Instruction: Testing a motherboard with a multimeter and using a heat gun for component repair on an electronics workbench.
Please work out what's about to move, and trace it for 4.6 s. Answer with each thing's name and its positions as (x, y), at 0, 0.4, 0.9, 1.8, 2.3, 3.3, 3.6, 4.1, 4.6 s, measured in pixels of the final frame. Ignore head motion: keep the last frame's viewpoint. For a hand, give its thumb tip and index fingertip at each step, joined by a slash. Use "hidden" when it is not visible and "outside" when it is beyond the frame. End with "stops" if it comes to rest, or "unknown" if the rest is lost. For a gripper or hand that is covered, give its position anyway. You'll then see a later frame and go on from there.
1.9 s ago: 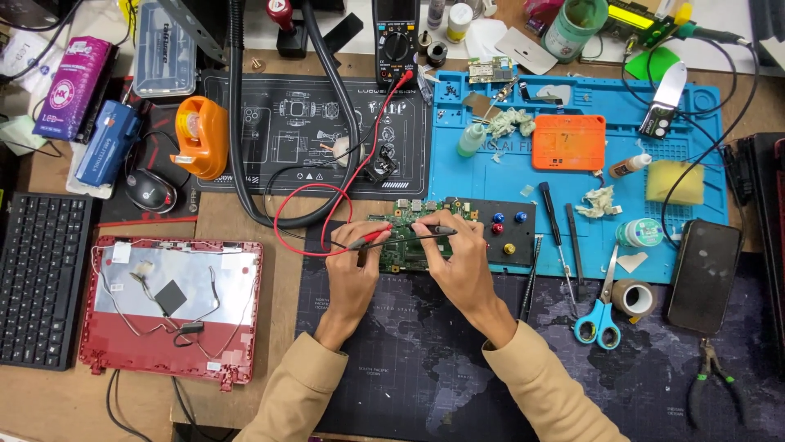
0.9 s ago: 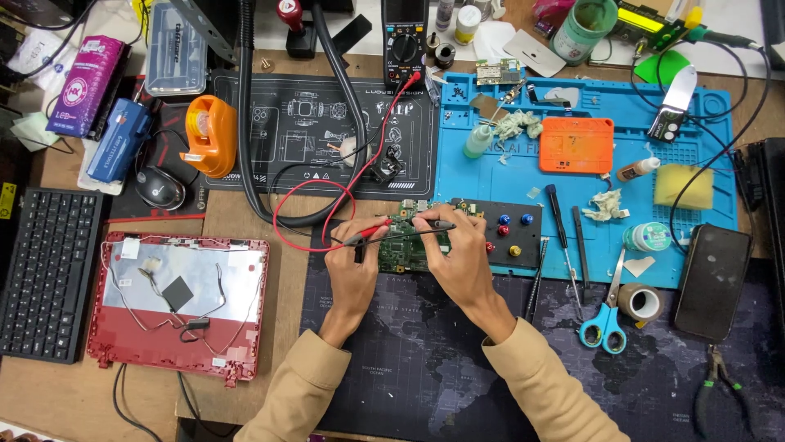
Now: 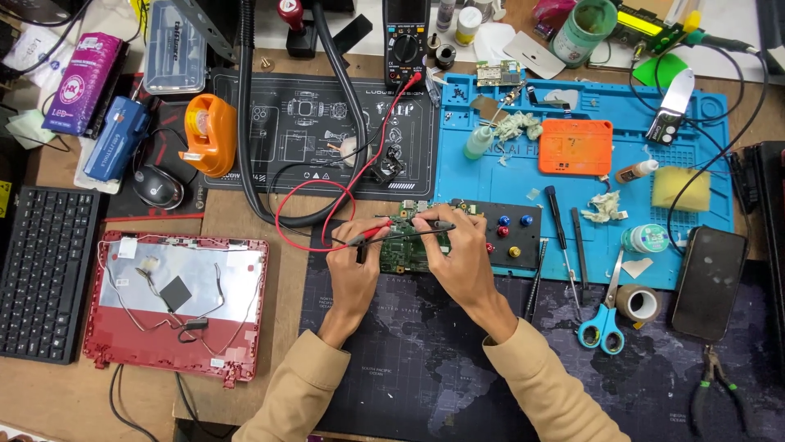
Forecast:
red multimeter probe: (372, 230) (373, 227) (379, 227) (399, 216) (400, 218) (400, 218) (397, 217) (383, 160) (393, 141)
black multimeter probe: (438, 226) (443, 222) (448, 221) (495, 231) (497, 230) (445, 198) (436, 201) (389, 160) (381, 84)
left hand: (386, 228)/(387, 226) (388, 224)/(388, 222) (392, 224)/(394, 221) (419, 214)/(420, 212) (420, 215)/(422, 212) (416, 217)/(419, 210) (414, 218)/(418, 213) (378, 228)/(372, 208) (347, 177)/(323, 145)
right hand: (417, 218)/(416, 225) (422, 215)/(421, 222) (427, 213)/(425, 220) (481, 220)/(478, 228) (482, 220)/(480, 227) (439, 209)/(451, 212) (429, 210)/(428, 219) (379, 170)/(377, 172) (372, 105)/(356, 123)

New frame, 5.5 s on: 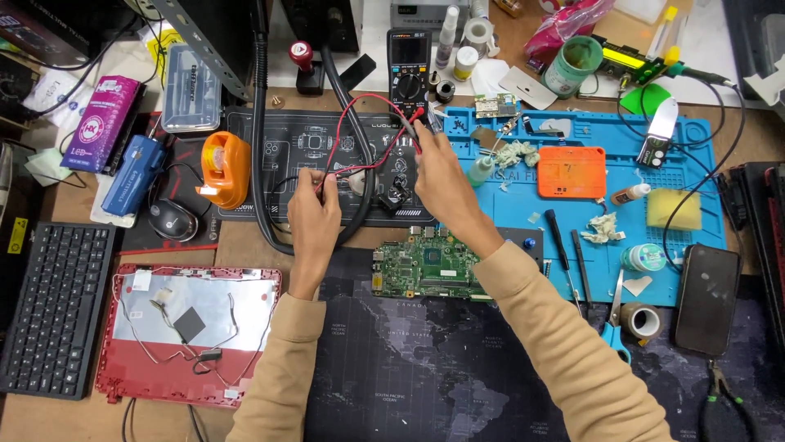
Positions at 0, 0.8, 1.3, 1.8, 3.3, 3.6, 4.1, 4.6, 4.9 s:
red multimeter probe: (415, 141) (411, 173) stops
black multimeter probe: (410, 129) (419, 177) stops
red magnetic holder knob: hidden (495, 271) (495, 271) (497, 269) (509, 270) (509, 269) (513, 267) (535, 266) (534, 267)
left hand: (328, 178)/(329, 185) (452, 274)/(446, 228) (451, 303)/(455, 226) (454, 303)/(455, 226) (459, 305)/(465, 228) stops
right hand: (422, 156)/(415, 122) (516, 213)/(504, 200) (536, 270)/(532, 262) (505, 271)/(511, 273) (519, 274)/(520, 264) (518, 274)/(519, 266) (523, 269)/(521, 265) (545, 267)/(543, 266) (547, 269)/(546, 260)

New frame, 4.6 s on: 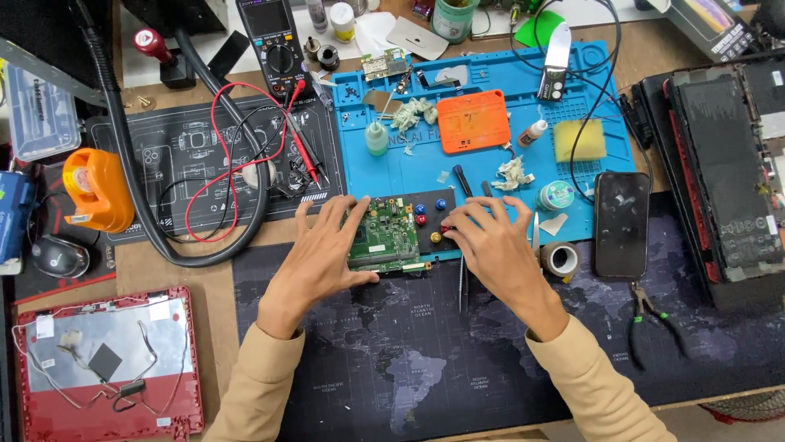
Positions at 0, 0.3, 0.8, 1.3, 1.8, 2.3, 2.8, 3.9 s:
small amber flux bottle: (532, 133) (532, 133) (532, 133) (532, 133) (532, 133) (532, 133) (532, 133) (481, 184)
left hand: (375, 281)/(367, 204) (376, 284)/(367, 203) (393, 292)/(371, 197) (406, 287)/(378, 219) (387, 261)/(364, 226) (386, 256)/(365, 224) (376, 245)/(343, 215) (372, 227)/(359, 204)
right hand: (450, 230)/(449, 228) (451, 231)/(450, 222) (462, 233)/(471, 244) (417, 275)/(416, 261) (406, 272)/(414, 265) (465, 246)/(466, 258) (485, 224)/(491, 230) (473, 198)/(501, 175)

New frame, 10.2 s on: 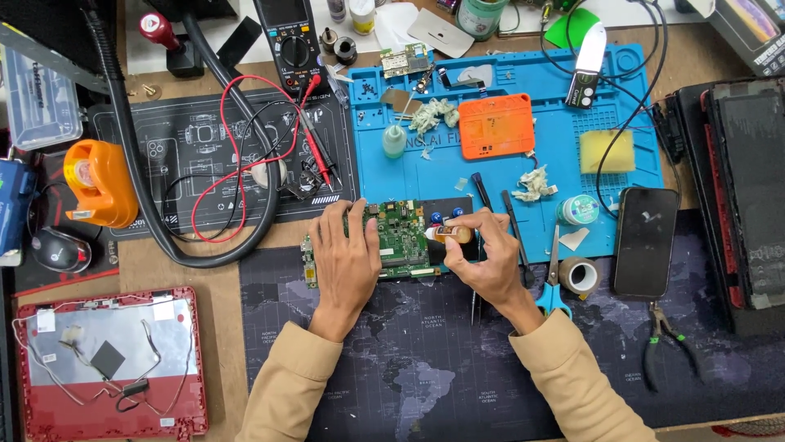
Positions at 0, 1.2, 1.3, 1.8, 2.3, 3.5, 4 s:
small amber flux bottle: (451, 233) (574, 150) (574, 145) (558, 158) stops
metal tweezers: (476, 301) (476, 301) (476, 301) (476, 301) (484, 278) (410, 273) (426, 308)
black hot air gun with hose: hidden (95, 29) (95, 29) (95, 29) (95, 29) outside (8, 72)
left hand: (372, 222)/(364, 205) (430, 239)/(418, 218) (446, 245)/(435, 223) (456, 249)/(447, 230) (374, 223)/(372, 211) outside (43, 160)/(7, 178)
right hand: (450, 237)/(450, 227) (561, 162)/(584, 150) (562, 158)/(577, 146) (531, 222)/(533, 221) (484, 299)/(491, 267) (411, 275)/(402, 264) (429, 300)/(401, 289)

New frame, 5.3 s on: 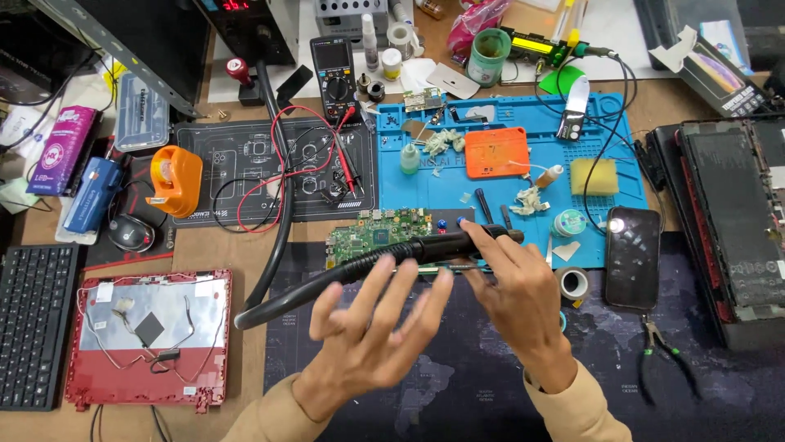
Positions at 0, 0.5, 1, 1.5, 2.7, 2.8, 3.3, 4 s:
metal tweezers: (464, 266) (455, 301) (362, 167) hidden (315, 77) (310, 76) (354, 74) (550, 214)
black hot air gun with hose: (448, 246) (434, 272) (357, 270) (307, 270) (324, 262) (324, 264) (322, 258) (386, 192)
left hand: (432, 288)/(442, 279) (419, 283)/(424, 259) (332, 282)/(339, 262) (293, 281)/(301, 265) (299, 276)/(307, 258) (297, 279)/(306, 260) (288, 270)/(299, 250) (344, 192)/(363, 153)
right hand: (463, 258)/(470, 220) (444, 292)/(452, 246) (343, 184)/(340, 173) (301, 164)/(282, 165) (300, 85)/(311, 105) (299, 87)/(307, 88) (363, 88)/(356, 94) (539, 216)/(546, 206)

